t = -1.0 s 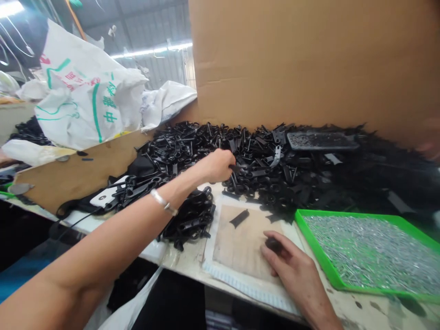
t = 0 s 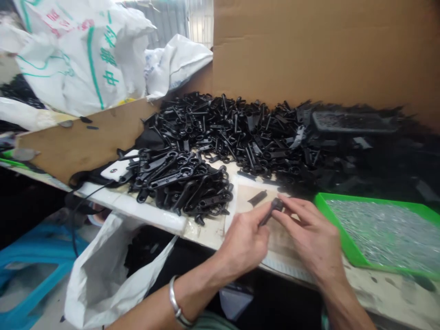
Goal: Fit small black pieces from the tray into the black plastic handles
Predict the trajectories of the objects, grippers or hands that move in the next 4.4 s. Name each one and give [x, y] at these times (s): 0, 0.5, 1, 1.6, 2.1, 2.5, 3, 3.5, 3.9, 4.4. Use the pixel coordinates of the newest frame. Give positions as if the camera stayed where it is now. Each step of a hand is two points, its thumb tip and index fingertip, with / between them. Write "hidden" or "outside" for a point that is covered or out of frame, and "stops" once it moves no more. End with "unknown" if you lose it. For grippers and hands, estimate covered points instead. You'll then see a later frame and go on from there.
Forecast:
black plastic handle: [269, 213] [267, 224] [262, 215] [166, 152] hidden hidden hidden hidden hidden hidden
round black cap: [277, 204] [279, 221] [265, 213] hidden hidden hidden hidden hidden hidden hidden
black plastic handle: hidden hidden hidden [251, 156] [260, 188] [249, 201] [246, 208] [248, 217] [246, 214] [256, 220]
round black cap: hidden hidden hidden hidden hidden [260, 167] [281, 198] [259, 211] [256, 210] hidden
left hand: [274, 228]/[287, 198] [278, 233]/[286, 217] [262, 223]/[273, 211] [168, 148]/[170, 146] [237, 181]/[239, 164] [266, 214]/[259, 188] [258, 215]/[257, 194] [264, 228]/[271, 199] [260, 226]/[266, 202] [262, 224]/[270, 216]

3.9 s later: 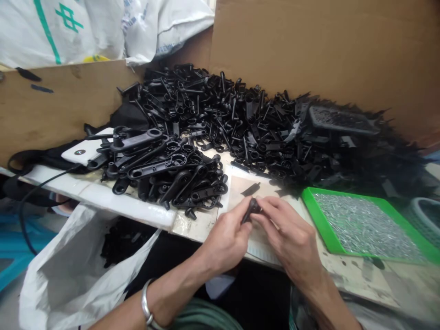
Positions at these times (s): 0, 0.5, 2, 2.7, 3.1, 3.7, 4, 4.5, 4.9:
black plastic handle: [248, 213] [260, 218] hidden [142, 142] stops
black plastic handle: hidden hidden hidden hidden hidden hidden [272, 134] [291, 233] [282, 241]
round black cap: hidden hidden hidden hidden [289, 215] [308, 217] [314, 237] [293, 229] [274, 215]
left hand: [257, 223]/[265, 197] [261, 221]/[267, 212] [184, 103]/[193, 101] [187, 237]/[198, 223] [200, 165]/[200, 146] [251, 154]/[249, 158] [261, 149]/[259, 154] [293, 222]/[286, 208] [292, 234]/[291, 220]
right hand: [259, 214]/[251, 200] [262, 224]/[250, 211] [286, 170]/[284, 169] unknown

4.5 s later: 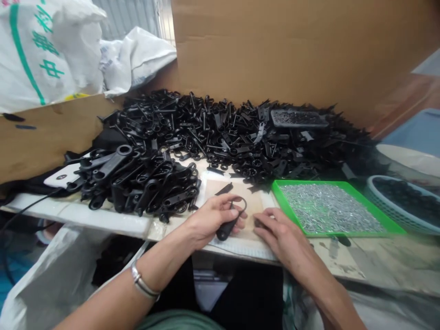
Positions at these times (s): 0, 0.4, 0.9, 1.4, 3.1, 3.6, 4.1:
black plastic handle: [230, 218] [218, 225] [216, 216] [213, 216] [131, 160] stops
round black cap: [258, 221] [232, 209] [230, 208] [227, 216] hidden hidden hidden
black plastic handle: hidden hidden hidden hidden [223, 140] [222, 164] [224, 184]
round black cap: hidden hidden hidden hidden [246, 203] [254, 189] [233, 170]
left hand: [245, 212]/[244, 201] [242, 222]/[244, 211] [235, 226]/[244, 213] [228, 221]/[234, 209] [226, 140]/[223, 136] [231, 162]/[235, 153] [237, 191]/[247, 177]
right hand: [259, 225]/[253, 221] [240, 213]/[237, 204] [237, 216]/[232, 206] [227, 216]/[228, 239] [247, 198]/[240, 205] [251, 194]/[248, 186] [236, 175]/[234, 166]

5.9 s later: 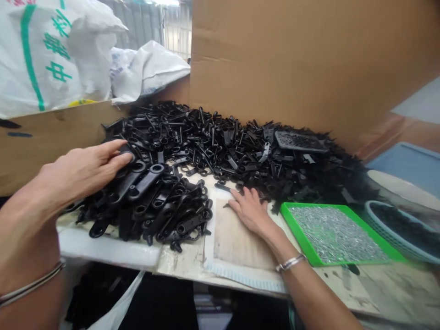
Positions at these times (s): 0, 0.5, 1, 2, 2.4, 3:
green tray of metal pins: [335, 234] [335, 234] [335, 234] [335, 234] [343, 233] [356, 232]
right hand: [231, 199]/[231, 190] [226, 182]/[230, 176] [271, 205]/[267, 201] [263, 200]/[263, 195] unknown

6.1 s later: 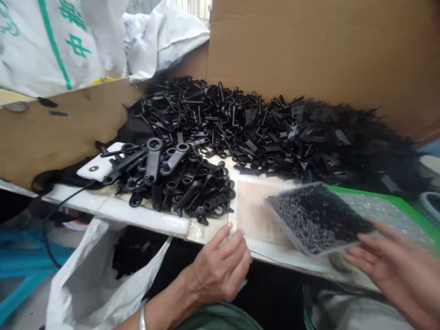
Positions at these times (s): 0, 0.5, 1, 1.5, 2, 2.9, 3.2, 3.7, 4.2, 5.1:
clear tray of small black pieces and springs: [318, 218] [279, 231] [286, 211] [270, 199] stops
black plastic handle: hidden hidden [245, 199] [269, 234] [274, 234] [268, 232] [271, 230] [280, 239] [275, 239] [264, 232]
left hand: [244, 262]/[249, 253] [211, 209]/[217, 197] [213, 213]/[227, 203] [240, 246]/[254, 235] [251, 242]/[261, 228] [251, 237]/[259, 225] [251, 237]/[260, 227] [267, 269]/[277, 256] [262, 264]/[272, 260] [241, 234]/[251, 229]
right hand: [355, 239]/[364, 215] [302, 250]/[318, 234] [304, 226]/[322, 219] [299, 229]/[307, 221] [297, 250]/[290, 242] [288, 247]/[280, 242] [292, 250]/[287, 253] [277, 246]/[268, 250] [275, 246]/[264, 254] [283, 213]/[277, 208]

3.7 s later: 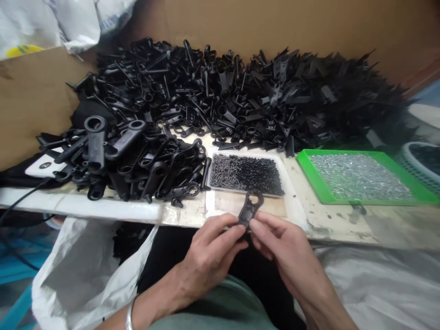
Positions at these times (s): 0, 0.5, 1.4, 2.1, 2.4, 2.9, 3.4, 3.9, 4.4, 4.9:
black plastic handle: [247, 212] [242, 213] [232, 207] [232, 205] [233, 206] stops
small black pin: hidden hidden hidden hidden [246, 178] [256, 172] [257, 179] [253, 177] [252, 183] [252, 187]
tiny metal spring: hidden hidden hidden hidden hidden hidden [230, 163] [243, 176] [248, 183] [249, 187]
left hand: [240, 242]/[247, 229] [234, 238]/[242, 234] [215, 212]/[225, 206] [215, 210]/[226, 205] [217, 203]/[229, 204] [223, 171]/[227, 179] [227, 164]/[229, 171] [248, 177]/[240, 172] [250, 182]/[238, 178] [252, 187]/[243, 187]
right hand: [249, 219]/[242, 223] [247, 219]/[239, 228] [260, 184]/[255, 181] [252, 180]/[254, 185] [249, 179]/[249, 182] [257, 173]/[254, 174] [257, 176]/[255, 177] [257, 178]/[256, 173] [256, 182]/[255, 179] [254, 190]/[252, 186]

